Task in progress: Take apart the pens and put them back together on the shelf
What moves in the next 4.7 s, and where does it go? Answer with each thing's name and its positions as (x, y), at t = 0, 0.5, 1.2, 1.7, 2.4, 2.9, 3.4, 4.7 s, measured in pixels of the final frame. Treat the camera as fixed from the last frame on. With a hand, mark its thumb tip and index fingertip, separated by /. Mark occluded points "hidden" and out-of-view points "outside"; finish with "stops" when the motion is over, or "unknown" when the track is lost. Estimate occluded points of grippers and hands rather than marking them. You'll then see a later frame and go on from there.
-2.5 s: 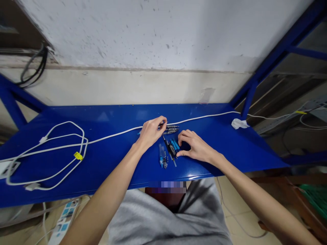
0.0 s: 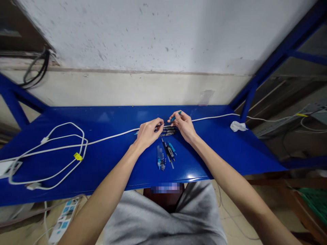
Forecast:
clear pen with blue trim: (157, 128) (158, 127) (161, 123) (162, 123) (164, 123) (164, 122) (162, 124) (165, 121)
light blue pen grip: (177, 116) (172, 121) (170, 121) (173, 121) (178, 121) (177, 121) (173, 124) (178, 121)
left hand: (162, 125)/(164, 125) (164, 125)/(165, 125) (164, 125)/(166, 123) (166, 132)/(171, 118) (162, 123)/(161, 124) (163, 124)/(163, 123) (161, 124)/(161, 124) (164, 124)/(164, 120)
right hand: (175, 112)/(174, 117) (173, 113)/(175, 115) (170, 117)/(173, 118) (165, 124)/(165, 128) (169, 119)/(172, 123) (168, 121)/(170, 121) (165, 124)/(165, 122) (169, 119)/(170, 125)

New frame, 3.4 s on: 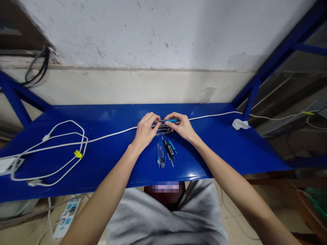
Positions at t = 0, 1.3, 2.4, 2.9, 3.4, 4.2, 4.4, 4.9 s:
clear pen with blue trim: (161, 121) (165, 118) (161, 130) (161, 132) stops
light blue pen grip: (173, 121) (177, 118) hidden hidden hidden (169, 133) stops
clear pen barrel: (158, 155) (158, 155) (158, 155) (158, 155) (158, 155) (152, 118) (155, 110) (156, 116)
left hand: (161, 121)/(161, 121) (164, 121)/(163, 118) (160, 132)/(159, 132) (161, 134)/(158, 133) (156, 133)/(155, 138) (157, 118)/(154, 122) (158, 111)/(157, 111) (159, 116)/(160, 115)
right hand: (165, 122)/(165, 119) (168, 116)/(170, 122) (165, 130)/(166, 130) (164, 134)/(166, 133) (163, 135)/(166, 136) (166, 123)/(169, 128) (166, 122)/(170, 127) (169, 124)/(168, 126)

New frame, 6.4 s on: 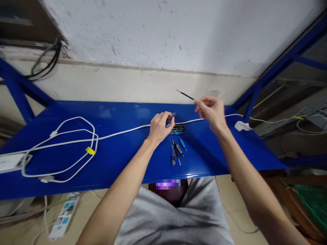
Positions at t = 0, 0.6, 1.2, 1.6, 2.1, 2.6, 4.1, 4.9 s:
thin black pen refill: (187, 96) (175, 104) (186, 104) (188, 109) (188, 112) (180, 114) hidden hidden
left hand: (172, 118)/(172, 119) (173, 119)/(176, 115) (176, 121)/(175, 121) (176, 121)/(177, 123) (177, 120)/(178, 122) (175, 119)/(176, 119) (173, 122)/(174, 123) (169, 120)/(173, 118)
right hand: (195, 100)/(196, 105) (182, 113)/(179, 115) (182, 113)/(181, 115) (179, 116)/(181, 115) (178, 117)/(179, 118) (190, 107)/(184, 112) (176, 117)/(178, 127) (176, 118)/(175, 129)

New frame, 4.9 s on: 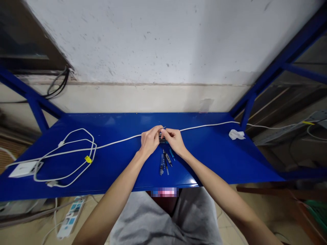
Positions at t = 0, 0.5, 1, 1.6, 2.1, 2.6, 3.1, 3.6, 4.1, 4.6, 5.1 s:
light blue pen grip: (172, 153) (172, 153) (172, 153) (172, 153) (172, 153) (172, 153) (172, 153) (172, 153) (172, 153) (172, 153) (170, 129)
left hand: (158, 130)/(163, 128) (160, 130)/(163, 130) (162, 130)/(164, 131) (162, 129)/(164, 131) (162, 130)/(164, 133) (163, 131)/(166, 132) (165, 132)/(167, 133) (166, 134)/(168, 133) (165, 132)/(167, 130) (163, 130)/(164, 132) (164, 132)/(166, 132)
right hand: (161, 130)/(163, 140) (161, 131)/(163, 141) (165, 163)/(163, 163) (164, 166)/(165, 163) (167, 127)/(172, 124) (167, 128)/(170, 127) (166, 130)/(167, 131) (166, 132)/(170, 140) (170, 129)/(169, 135) (178, 151)/(177, 148) (172, 130)/(171, 131)

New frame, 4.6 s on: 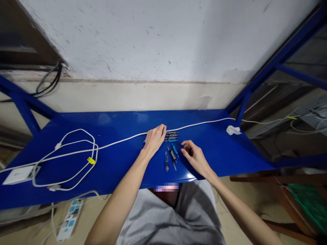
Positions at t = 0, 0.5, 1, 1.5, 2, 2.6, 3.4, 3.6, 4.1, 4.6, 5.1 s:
light blue pen grip: (175, 150) (173, 127) (173, 128) (171, 130) (175, 128) (180, 126) (182, 127) (180, 128) (180, 125) (181, 127) (181, 130)
left hand: (166, 128)/(167, 130) (168, 130)/(169, 130) (167, 129)/(168, 131) (169, 133)/(170, 126) (172, 137)/(177, 125) (167, 128)/(168, 125) (170, 130)/(169, 130) (169, 129)/(169, 129) (166, 126)/(166, 123) (169, 128)/(167, 128) (168, 129)/(167, 130)
right hand: (182, 148)/(181, 145) (176, 128)/(174, 129) (176, 124)/(173, 126) (173, 128)/(172, 130) (171, 130)/(169, 133) (174, 126)/(173, 125) (175, 126)/(177, 132) (174, 126)/(174, 131) (175, 126)/(174, 125) (175, 125)/(174, 129) (173, 126)/(177, 134)

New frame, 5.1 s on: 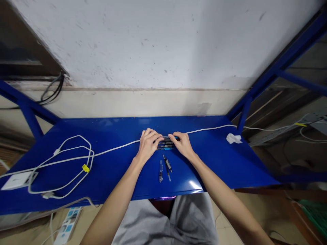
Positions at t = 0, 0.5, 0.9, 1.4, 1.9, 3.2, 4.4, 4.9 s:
clear pen barrel: (165, 137) (163, 138) (160, 145) (159, 149) (160, 148) stops
light blue pen grip: (176, 138) (171, 142) (167, 144) (165, 148) stops
clear pen barrel: (161, 170) (161, 170) (161, 170) (161, 170) (161, 170) (160, 163) (159, 140) (159, 140)
left hand: (164, 137)/(163, 137) (160, 137)/(161, 138) (160, 145)/(160, 145) (158, 150)/(156, 152) (158, 151)/(158, 151) (159, 155)/(163, 150) (162, 139)/(164, 134) (162, 138)/(165, 134)
right hand: (169, 135)/(172, 142) (167, 138)/(166, 139) (169, 145)/(169, 145) (167, 150)/(167, 150) (167, 151)/(167, 151) (171, 147)/(170, 149) (166, 161)/(165, 159) (173, 157)/(172, 159)

